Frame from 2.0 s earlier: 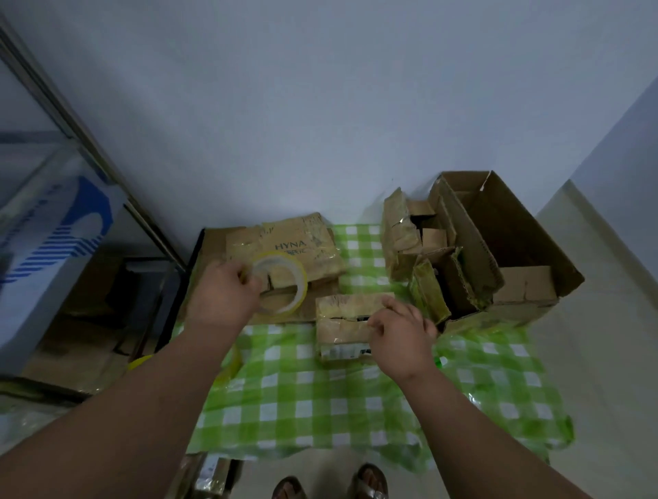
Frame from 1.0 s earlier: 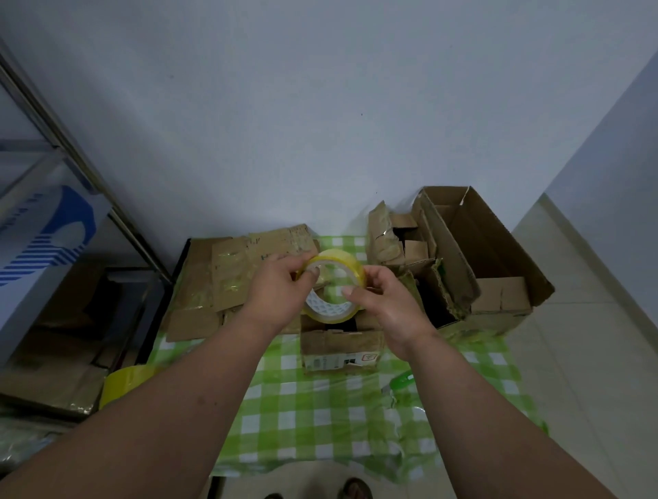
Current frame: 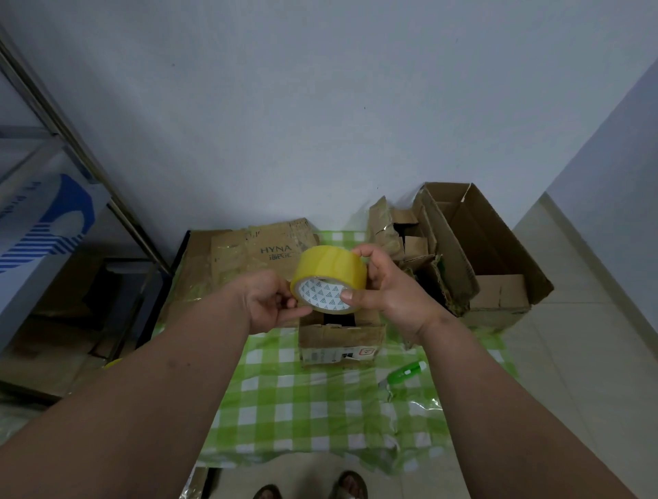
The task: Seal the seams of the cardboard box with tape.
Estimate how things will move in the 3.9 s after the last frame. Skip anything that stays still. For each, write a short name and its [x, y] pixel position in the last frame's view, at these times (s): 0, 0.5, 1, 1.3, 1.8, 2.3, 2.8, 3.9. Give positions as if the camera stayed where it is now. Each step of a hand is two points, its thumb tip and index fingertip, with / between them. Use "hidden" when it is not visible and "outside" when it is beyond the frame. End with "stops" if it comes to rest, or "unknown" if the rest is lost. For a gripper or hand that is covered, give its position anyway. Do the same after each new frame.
yellow tape roll: [329, 279] [351, 265] [346, 268] [336, 270] [337, 291] [334, 306] [351, 306] [368, 306]
left hand: [293, 304]/[305, 301] [302, 283]/[307, 261] [311, 256]/[307, 259] [295, 256]/[295, 260] [303, 292]/[309, 293] [296, 305]/[304, 306] [289, 302]/[293, 307] [284, 315]/[287, 317]
right hand: [337, 296]/[343, 256] [368, 262]/[373, 245] [365, 259]/[363, 242] [348, 298]/[356, 250] [345, 288]/[356, 279] [344, 293]/[355, 298] [348, 285]/[364, 288] [348, 285]/[350, 280]

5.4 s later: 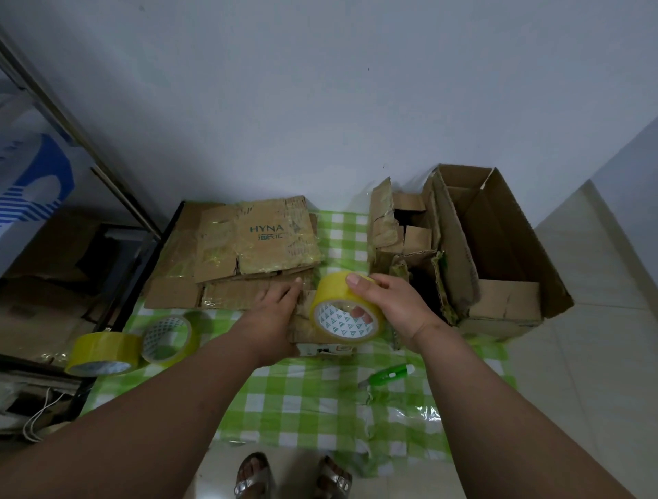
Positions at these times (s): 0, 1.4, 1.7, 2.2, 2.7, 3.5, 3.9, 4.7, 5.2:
yellow tape roll: [345, 308] [316, 329] [339, 332] [344, 327] [339, 337] [331, 344] [333, 347] [331, 392] [299, 428]
small cardboard box with white label: [311, 327] [256, 333] [262, 333] [271, 330] [272, 331] [265, 336] [261, 337] [265, 340] [264, 347]
left hand: [303, 350]/[298, 272] [265, 344]/[245, 288] [268, 345]/[247, 286] [268, 351]/[273, 290] [265, 354]/[272, 290] [276, 320]/[228, 289] [242, 321]/[223, 298] [239, 293]/[243, 289] [246, 310]/[256, 295]
right hand: [342, 272]/[347, 290] [305, 298]/[324, 314] [328, 301]/[341, 313] [330, 302]/[346, 310] [327, 316]/[345, 323] [329, 320]/[328, 326] [318, 314]/[320, 327] [289, 357]/[311, 342] [275, 370]/[308, 374]

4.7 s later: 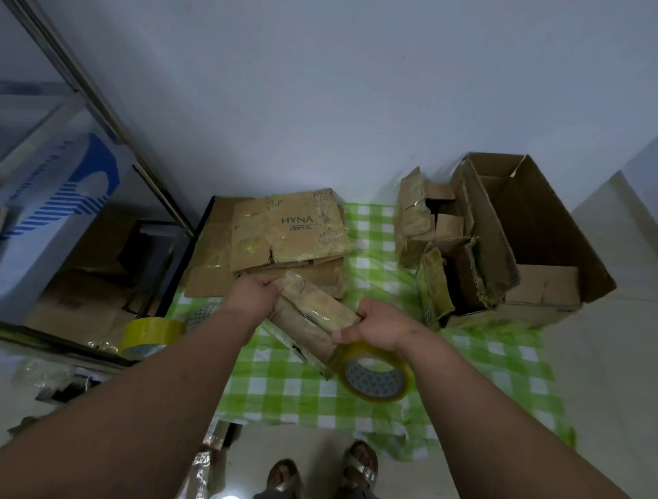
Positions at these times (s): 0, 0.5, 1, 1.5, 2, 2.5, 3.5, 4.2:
yellow tape roll: [372, 372] [343, 406] [337, 395] [345, 386] [359, 404] [354, 388] [368, 387] [366, 386]
small cardboard box with white label: [309, 321] [311, 327] [312, 313] [319, 312] [322, 314] [318, 316] [328, 314] [328, 314]
left hand: [279, 279]/[281, 276] [286, 295]/[294, 281] [328, 350]/[319, 293] [329, 339]/[317, 288] [331, 339]/[320, 304] [331, 348]/[291, 314] [348, 372]/[346, 370] [345, 366]/[344, 373]
right hand: [330, 339]/[350, 326] [317, 351]/[349, 356] [340, 360]/[350, 339] [353, 381]/[349, 380] [354, 381]/[369, 400] [355, 392]/[366, 400] [396, 367]/[387, 368] [426, 376]/[427, 365]

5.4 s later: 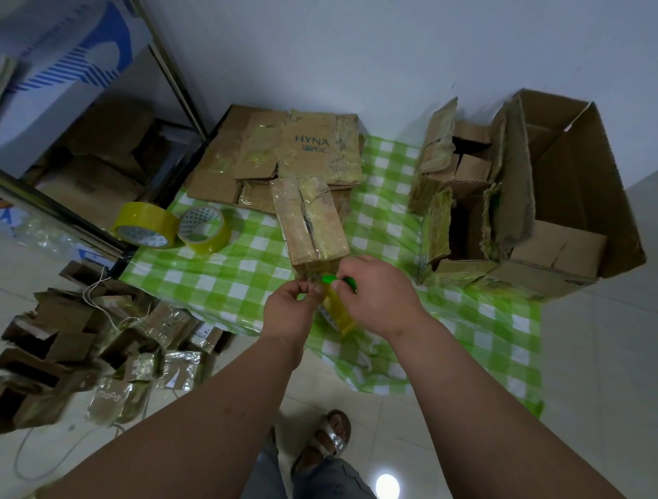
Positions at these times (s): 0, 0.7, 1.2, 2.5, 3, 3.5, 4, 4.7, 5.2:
yellow tape roll: [338, 312] [330, 308] [327, 311] [323, 325] [350, 311] [353, 290] [345, 286] [326, 298] [305, 286]
small cardboard box with white label: [311, 224] [325, 222] [319, 224] [315, 225] [318, 223] [317, 213] [308, 209] stops
green utility knife: [341, 281] [362, 273] [382, 291] [386, 318] stops
left hand: [320, 284]/[320, 291] [314, 291]/[314, 291] [315, 294]/[310, 291] [313, 277]/[312, 227] [300, 257]/[316, 221] [280, 249]/[312, 202] [330, 226]/[326, 234] [310, 258]/[301, 264] [266, 250]/[256, 252]
right hand: [336, 277]/[340, 279] [351, 271]/[356, 271] [374, 289]/[377, 284] [322, 284]/[317, 290] [358, 274]/[353, 281] [358, 251]/[350, 257] [344, 247]/[336, 252] [316, 263]/[320, 237] [309, 278]/[320, 288]

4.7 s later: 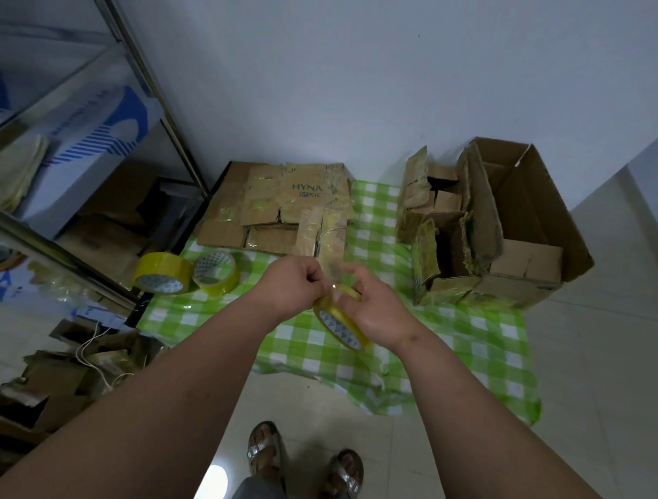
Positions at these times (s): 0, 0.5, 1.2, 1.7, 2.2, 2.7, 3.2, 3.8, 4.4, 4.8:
yellow tape roll: [342, 319] [324, 309] [371, 302] [387, 286] [379, 290] [365, 288] [353, 282] [354, 275] [354, 273] hidden
left hand: [325, 286]/[318, 292] [286, 283]/[280, 285] [271, 263]/[267, 268] [266, 258]/[264, 263] [267, 266]/[263, 269] [280, 268]/[274, 278] [294, 267]/[279, 259] [300, 276]/[296, 254] [295, 278]/[300, 267] [306, 279]/[297, 267]
right hand: [333, 289]/[332, 267] [329, 302]/[338, 311] [352, 273]/[371, 285] [374, 261]/[379, 275] [371, 267]/[372, 280] [361, 267]/[363, 265] [353, 269]/[343, 273] [333, 282]/[347, 273] [327, 276]/[349, 276] [323, 281]/[349, 276]

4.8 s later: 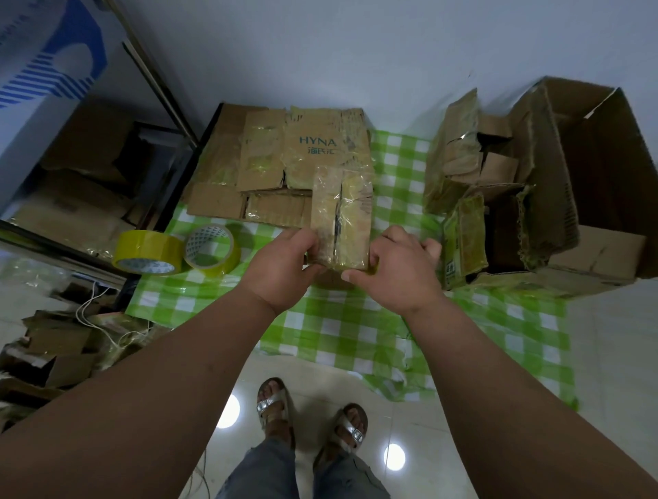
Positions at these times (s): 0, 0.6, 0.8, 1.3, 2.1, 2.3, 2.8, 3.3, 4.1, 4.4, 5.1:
yellow tape roll: hidden hidden hidden [380, 261] [349, 323] [353, 320] [349, 329] stops
small cardboard box with white label: [341, 224] [342, 222] [342, 221] [339, 221] [359, 242] [367, 241] [367, 247] [364, 246] [373, 245] stops
green utility knife: [414, 327] [414, 327] [414, 327] [414, 327] [414, 327] [414, 327] [414, 327] [414, 327] [414, 327] [414, 327] [410, 308]
left hand: [322, 268]/[311, 256] [333, 266]/[326, 234] [333, 263]/[325, 233] [321, 266]/[321, 236] [320, 251]/[321, 219] [342, 284]/[325, 219] [344, 290]/[324, 228] [338, 285]/[341, 235] [347, 293]/[333, 273] [347, 295]/[336, 266] [342, 293]/[336, 259]
right hand: [342, 273]/[375, 268] [343, 267]/[364, 254] [339, 268]/[363, 248] [356, 271]/[371, 264] [341, 296]/[338, 287] [352, 308]/[360, 285] [348, 323]/[357, 302] [350, 322]/[360, 340] [353, 320]/[357, 339] [357, 317]/[354, 327] [408, 317]/[414, 305]

